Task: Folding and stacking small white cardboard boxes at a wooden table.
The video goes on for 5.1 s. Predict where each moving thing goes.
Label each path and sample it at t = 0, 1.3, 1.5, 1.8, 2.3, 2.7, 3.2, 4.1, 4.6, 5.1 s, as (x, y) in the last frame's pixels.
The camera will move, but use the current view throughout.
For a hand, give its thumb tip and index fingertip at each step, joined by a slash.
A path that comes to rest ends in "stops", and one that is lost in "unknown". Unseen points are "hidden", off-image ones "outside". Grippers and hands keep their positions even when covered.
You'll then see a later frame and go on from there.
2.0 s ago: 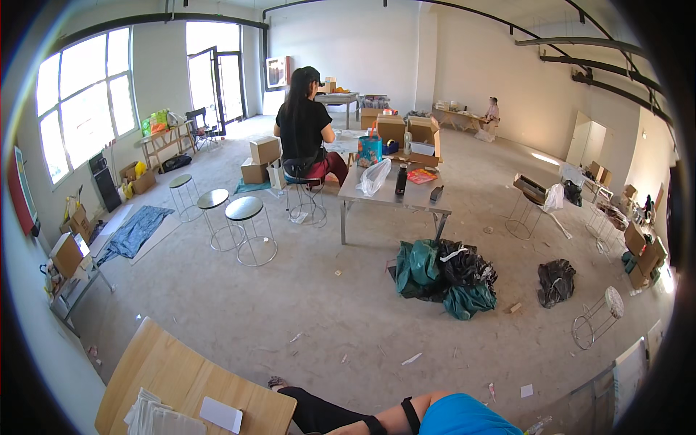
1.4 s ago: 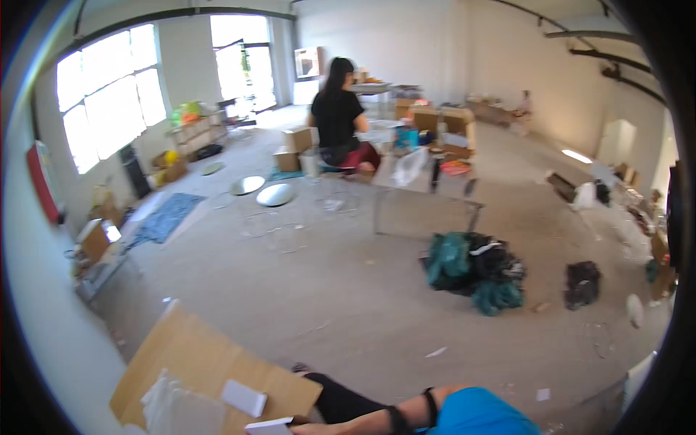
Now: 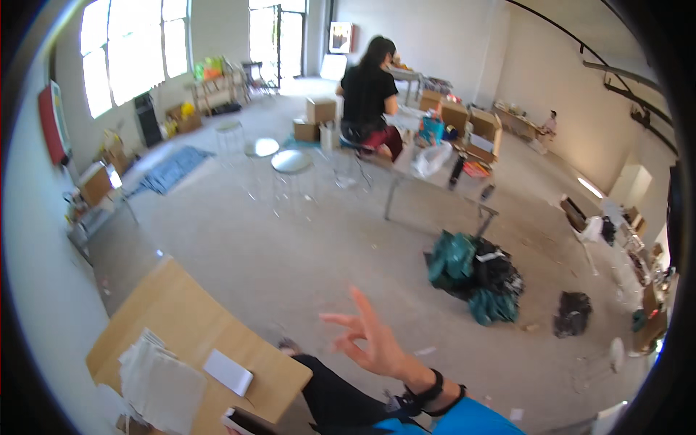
white folded cardboard box: (228, 372) (228, 372) (228, 372) (228, 372) (228, 372) (236, 406) outside hidden hidden hidden
white folded cardboard box: (248, 424) (258, 374) (304, 271) (239, 357) (229, 366) (241, 383) outside stops
left hand: outside/(236, 423) outside/(227, 434) (242, 431)/(237, 424) (238, 403)/(234, 400) (229, 383)/(227, 387) (243, 405)/(242, 408) outside outside outside outside
right hand: (359, 321)/(374, 273) (283, 367)/(279, 367) (306, 303)/(302, 300) (258, 360)/(258, 365) (246, 356)/(255, 352) (258, 400)/(256, 384) outside outside outside outside

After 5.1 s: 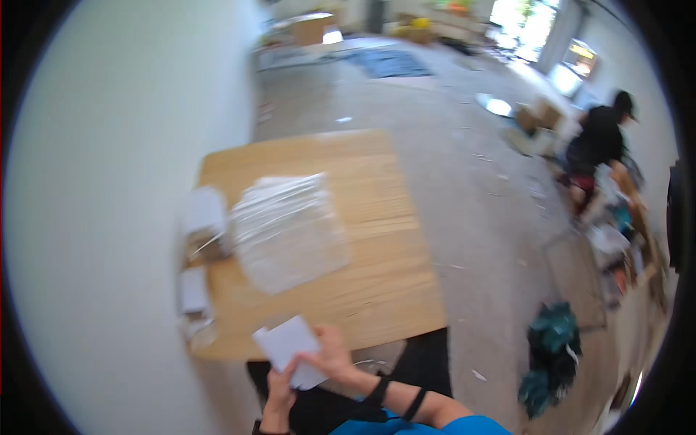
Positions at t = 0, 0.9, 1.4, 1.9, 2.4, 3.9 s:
small stack of flat white box blanks: (289, 350) (239, 325) (244, 334) stops
white cardboard box with curved slit: hidden (353, 342) (330, 336) hidden hidden (448, 339)
left hand: (293, 362)/(289, 351) (234, 330)/(219, 322) (332, 367)/(339, 356) (373, 379)/(373, 360) (392, 377)/(393, 354) (440, 358)/(417, 311)
right hand: (298, 350)/(311, 331) (363, 340)/(364, 336) (356, 357)/(362, 337) (412, 369)/(418, 353) (428, 403)/(431, 389) (472, 348)/(457, 338)

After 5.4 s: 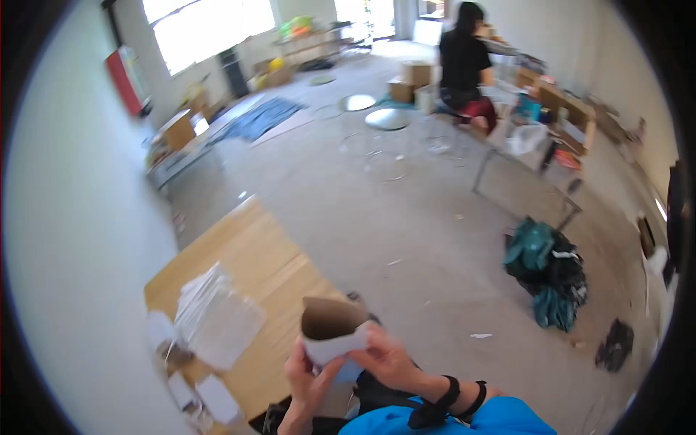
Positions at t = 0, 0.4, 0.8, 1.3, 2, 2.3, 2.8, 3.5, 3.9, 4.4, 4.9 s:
white cardboard box with curved slit: (335, 340) (315, 353) (299, 365) (292, 374) (299, 399) (303, 402) (302, 415) (307, 423) (317, 430) (333, 420) (324, 411)
left hand: (333, 361)/(309, 336) (302, 371)/(294, 348) (297, 379)/(295, 367) (279, 384)/(284, 375) (295, 406)/(271, 393) (296, 406)/(276, 396) (293, 407)/(271, 400) (293, 409)/(280, 404) (307, 414)/(285, 402) (363, 428)/(298, 404) (355, 418)/(293, 399)
right hand: (344, 353)/(339, 335) (330, 348)/(323, 345) (320, 360)/(318, 360) (302, 351)/(296, 350) (307, 383)/(296, 361) (305, 377)/(291, 362) (301, 390)/(285, 381) (311, 404)/(297, 396) (318, 405)/(308, 402) (328, 409)/(322, 402) (323, 395)/(313, 388)

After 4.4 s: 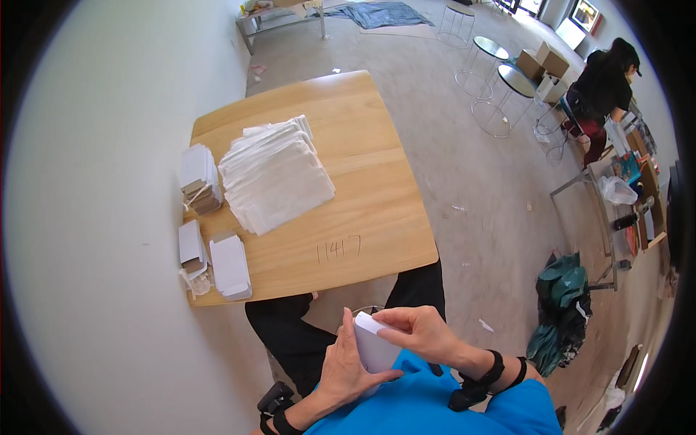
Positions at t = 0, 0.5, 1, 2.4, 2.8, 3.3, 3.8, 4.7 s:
white cardboard box with curved slit: (375, 345) (376, 332) (376, 320) (384, 301) (382, 309) (379, 320) (376, 334) (342, 318)
left hand: (395, 367)/(348, 308) (394, 352)/(351, 301) (392, 333)/(354, 293) (361, 305)/(361, 289) (356, 312)/(358, 302) (348, 301)/(347, 286) (354, 305)/(355, 291) (329, 316)/(317, 292)
right hand: (382, 331)/(375, 318) (391, 314)/(382, 299) (385, 300)/(384, 293) (392, 288)/(392, 281) (392, 303)/(390, 298) (386, 293)/(386, 281) (393, 297)/(392, 283) (355, 278)/(352, 274)

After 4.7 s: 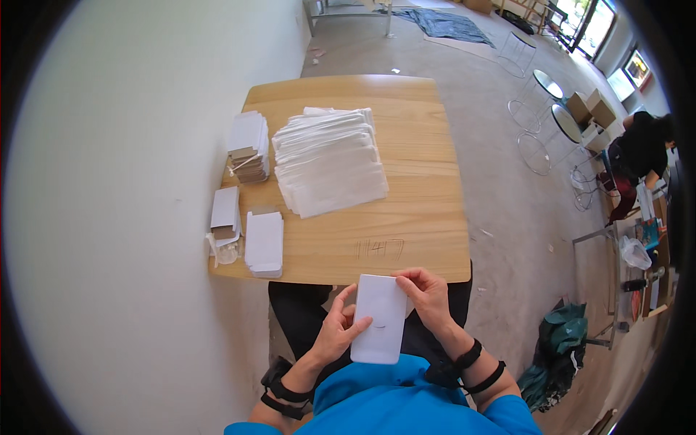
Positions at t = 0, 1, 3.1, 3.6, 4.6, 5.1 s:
white cardboard box with curved slit: (378, 319) (217, 213) stops
white cardboard box with curved slit: hidden hidden (422, 280) (444, 268) (422, 328) (418, 299)
left hand: (365, 314)/(356, 288) (205, 224)/(195, 217) (400, 335)/(411, 282) (385, 313)/(400, 295) (413, 345)/(423, 305) (420, 317)/(425, 285)
right hand: (399, 282)/(395, 277) (352, 288)/(348, 289) (443, 301)/(452, 292) (451, 315)/(473, 301) (431, 341)/(444, 318) (432, 313)/(444, 266)

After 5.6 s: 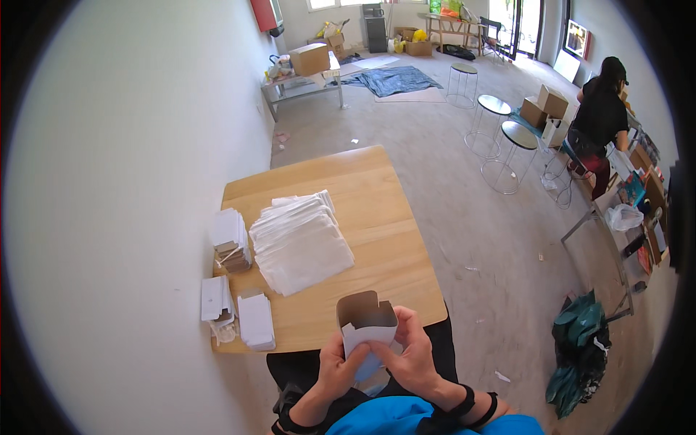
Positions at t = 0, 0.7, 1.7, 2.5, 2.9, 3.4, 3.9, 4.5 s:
white cardboard box with curved slit: (368, 336) (347, 342) (367, 321) (366, 357) (366, 368) (377, 364) (380, 367) (355, 376)
left hand: (363, 346)/(364, 331) (337, 359)/(363, 325) (354, 327)/(359, 314) (356, 375)/(337, 349) (362, 371)/(337, 350) (365, 367)/(350, 349) (365, 370)/(361, 359) (362, 370)/(332, 336)
right hand: (372, 342)/(386, 304) (375, 365)/(363, 322) (391, 337)/(385, 329) (384, 351)/(390, 321) (391, 352)/(394, 340) (386, 351)/(399, 344) (413, 329)/(399, 337) (369, 344)/(359, 334)

